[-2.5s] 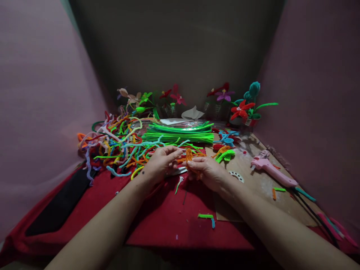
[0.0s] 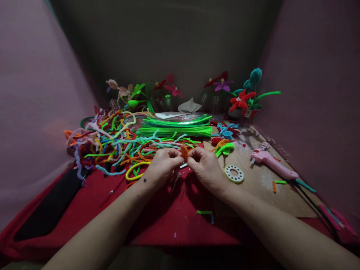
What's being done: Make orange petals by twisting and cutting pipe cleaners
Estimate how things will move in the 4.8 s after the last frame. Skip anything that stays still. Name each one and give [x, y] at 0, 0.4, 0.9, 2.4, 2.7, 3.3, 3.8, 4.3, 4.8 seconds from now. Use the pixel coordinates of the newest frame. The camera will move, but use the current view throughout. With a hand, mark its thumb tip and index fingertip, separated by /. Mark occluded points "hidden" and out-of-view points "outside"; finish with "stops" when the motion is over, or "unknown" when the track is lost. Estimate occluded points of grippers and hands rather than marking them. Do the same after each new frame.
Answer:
orange pipe cleaner petal: [184, 153] [185, 151] [188, 152] stops
left hand: [187, 160]/[182, 163] [190, 158]/[184, 160] [186, 158]/[182, 158] [183, 148]/[181, 150] [190, 156]/[187, 158] [188, 156]/[186, 154] [187, 156]/[184, 156] [186, 156]/[183, 155] [189, 158]/[185, 154]

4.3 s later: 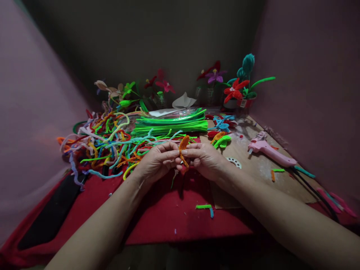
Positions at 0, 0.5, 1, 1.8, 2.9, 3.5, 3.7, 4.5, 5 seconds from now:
orange pipe cleaner petal: [183, 148] [183, 147] [191, 144] [191, 144] [183, 153] [183, 150] [186, 146] [184, 154] [182, 153]
left hand: [180, 152]/[177, 152] [183, 154]/[179, 151] [180, 147]/[180, 149] [189, 159]/[181, 166] [182, 154]/[182, 155] [173, 141]/[176, 144] [186, 153]/[184, 158] [188, 157]/[182, 164] [182, 158]/[177, 165]
right hand: [181, 154]/[181, 153] [181, 156]/[183, 157] [186, 144]/[191, 146] [187, 146]/[188, 147] [179, 161]/[184, 167] [178, 153]/[181, 160] [182, 146]/[183, 149] [184, 144]/[182, 148] [182, 149]/[181, 149]

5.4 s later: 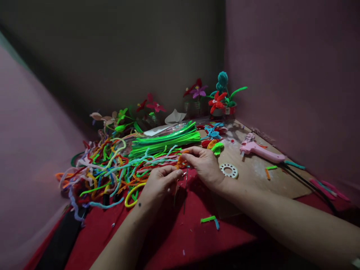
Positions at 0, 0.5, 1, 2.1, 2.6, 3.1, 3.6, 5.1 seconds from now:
orange pipe cleaner petal: [181, 161] [198, 142] [209, 148] [211, 146] stops
long orange pipe cleaner: hidden hidden hidden hidden [187, 157] [183, 154] [183, 154] [213, 148]
left hand: [183, 170]/[181, 179] [200, 151]/[194, 156] [206, 150]/[203, 153] [203, 144]/[198, 148] [176, 165]/[177, 165] [168, 163]/[169, 165] [172, 163]/[174, 163] [160, 155]/[161, 159]
right hand: [182, 155]/[181, 154] [168, 215]/[184, 215] [171, 216]/[183, 213] [172, 217]/[182, 215] [172, 219]/[185, 218] [172, 213]/[187, 211] [178, 157]/[172, 155] [182, 152]/[181, 141]

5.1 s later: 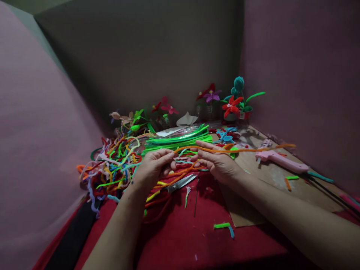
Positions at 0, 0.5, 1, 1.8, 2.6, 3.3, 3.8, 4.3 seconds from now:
long orange pipe cleaner: [229, 151] [219, 138] [201, 146] [201, 142] [206, 137] [200, 148] [201, 144] [208, 138]
scissors with red and yellow handles: [170, 188] [170, 188] [170, 188] [170, 188] [169, 190] [167, 191] [169, 200] [168, 172]
left hand: [176, 154]/[176, 158] [189, 163]/[191, 171] [193, 167]/[196, 169] [194, 169]/[193, 176] [160, 196]/[162, 197] [153, 199]/[163, 199] [145, 212]/[160, 200] [170, 185]/[172, 177]
right hand: [198, 152]/[196, 142] [197, 154]/[194, 157] [193, 163]/[193, 162] [193, 166]/[197, 161] [195, 164]/[199, 159] [194, 169]/[196, 163] [192, 166]/[195, 160] [198, 160]/[199, 151]

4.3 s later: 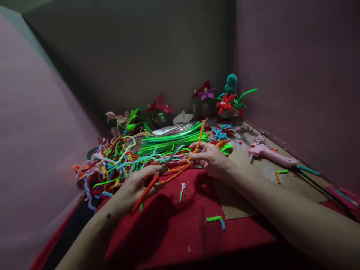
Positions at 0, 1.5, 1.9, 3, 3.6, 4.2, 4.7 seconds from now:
long orange pipe cleaner: [201, 136] [192, 144] [191, 146] [191, 141] [214, 129] [220, 129] [221, 127]
scissors with red and yellow handles: [162, 170] [172, 176] [172, 176] [167, 177] [162, 188] [168, 190] [166, 191]
left hand: [163, 183]/[166, 175] [162, 187]/[175, 170] [160, 187]/[175, 170] [159, 187]/[169, 171] [148, 204]/[160, 184] [151, 209]/[165, 188] [151, 213]/[165, 190]
right hand: [190, 157]/[192, 149] [192, 166]/[188, 156] [192, 167]/[191, 158] [190, 165]/[189, 154] [189, 156]/[196, 147] stops

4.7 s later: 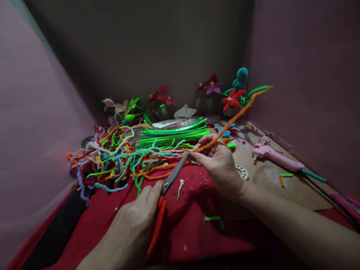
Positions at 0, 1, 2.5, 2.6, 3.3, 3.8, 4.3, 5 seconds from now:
long orange pipe cleaner: [231, 122] [226, 121] [176, 144] [175, 147] [188, 213] [186, 207] [187, 203] [186, 179]
left hand: [147, 208]/[163, 185] [160, 188]/[166, 182] [140, 149]/[135, 146] [134, 148]/[130, 146] [181, 167]/[182, 166] [181, 169]/[179, 173] [168, 160]/[168, 166] [155, 194]/[159, 189]
right hand: [191, 152]/[201, 144] [189, 155]/[197, 151] [210, 130]/[208, 131] [208, 131]/[204, 132] [183, 169]/[181, 179] [179, 171]/[185, 180] [182, 169]/[181, 169] [191, 156]/[187, 152]

